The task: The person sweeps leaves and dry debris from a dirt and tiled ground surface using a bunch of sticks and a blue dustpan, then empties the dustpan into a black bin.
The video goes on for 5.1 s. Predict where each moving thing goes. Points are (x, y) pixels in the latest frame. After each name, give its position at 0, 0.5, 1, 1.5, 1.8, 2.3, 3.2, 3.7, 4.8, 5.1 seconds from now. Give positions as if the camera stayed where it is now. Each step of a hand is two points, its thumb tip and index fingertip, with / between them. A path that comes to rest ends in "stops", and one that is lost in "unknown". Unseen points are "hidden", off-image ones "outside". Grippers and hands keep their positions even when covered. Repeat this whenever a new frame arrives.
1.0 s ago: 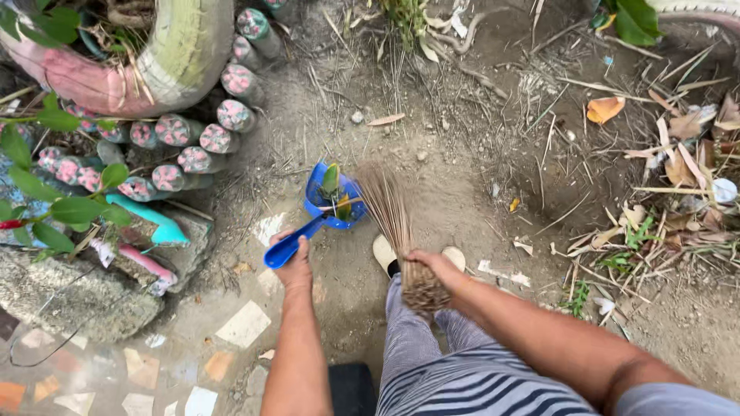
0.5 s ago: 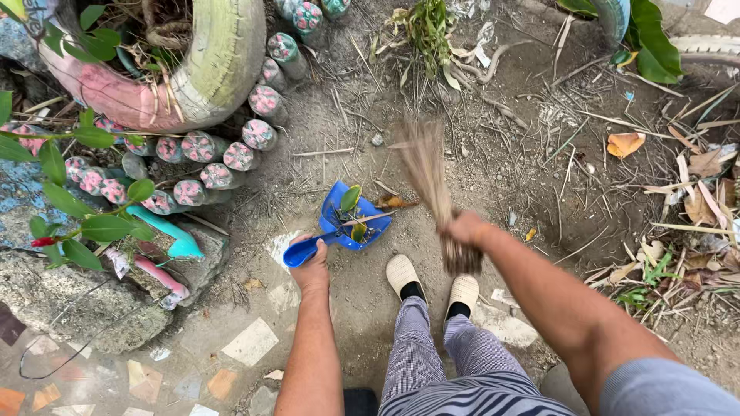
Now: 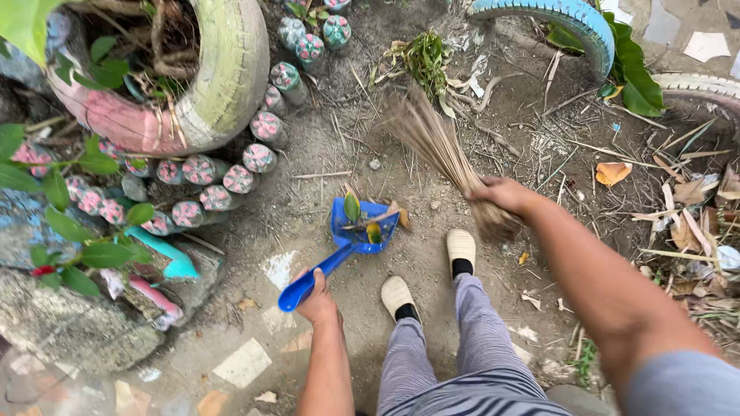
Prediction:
blue long-handled dustpan: (356, 235) (349, 248) (333, 301) (328, 361) (330, 403) (325, 414) outside outside outside outside
broom of bundled sticks: (451, 164) (451, 197) (404, 279) (478, 279) (436, 399) (393, 358) (405, 395) (384, 397) outside outside
green leaf: (351, 207) (347, 207) (346, 242) (345, 277) (345, 277) (344, 303) (341, 347) (332, 387) hidden hidden
brown dry leaf: (402, 217) (402, 217) (402, 217) (402, 217) (389, 257) (342, 400) (337, 409) outside hidden hidden
pale dry leaf strip: (376, 217) (362, 224) (373, 273) (384, 320) (384, 320) (384, 320) hidden hidden hidden hidden
thin dry twig: (323, 174) (323, 174) (321, 260) (319, 349) (321, 397) (309, 409) (314, 409) outside hidden hidden
yellow-green leaf: (373, 233) (363, 248) (353, 295) (338, 358) (341, 406) (334, 414) hidden hidden hidden hidden
left hand: (318, 272)/(306, 272) (326, 304)/(313, 305) (324, 336)/(312, 340) (316, 407)/(303, 409) outside outside outside outside outside outside
right hand: (470, 198)/(479, 184) (494, 217)/(480, 189) (441, 309)/(425, 271) (496, 314)/(500, 298) outside/(472, 395) (416, 401)/(416, 364) outside/(438, 393) outside/(401, 371) outside outside

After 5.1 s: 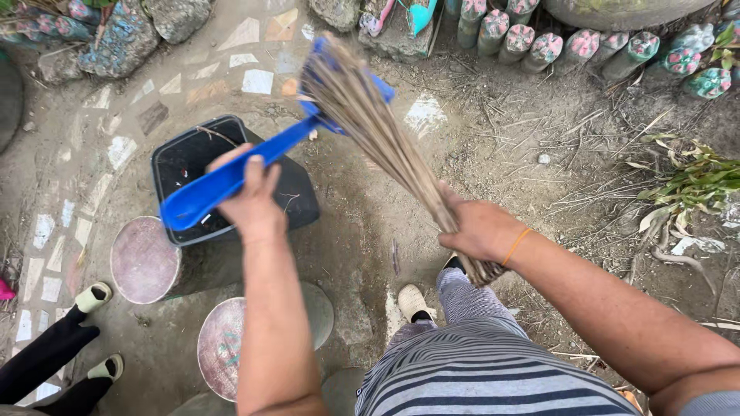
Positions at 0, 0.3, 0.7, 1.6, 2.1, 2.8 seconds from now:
blue long-handled dustpan: (318, 116) (177, 151) (150, 212) (288, 2) (383, 79) (333, 72)
broom of bundled sticks: (393, 156) (301, 184) (295, 203) (478, 199) (497, 177) (450, 42)
left hand: (256, 157)/(237, 151) (146, 215)/(114, 209) (188, 256)/(182, 240) (199, 36)/(170, 26) (325, 60)/(316, 60) (302, 61)/(292, 64)
right hand: (443, 241)/(446, 180) (375, 270)/(370, 202) (358, 265)/(354, 211) (481, 223)/(483, 228) (489, 217)/(513, 202) (443, 71)/(455, 78)

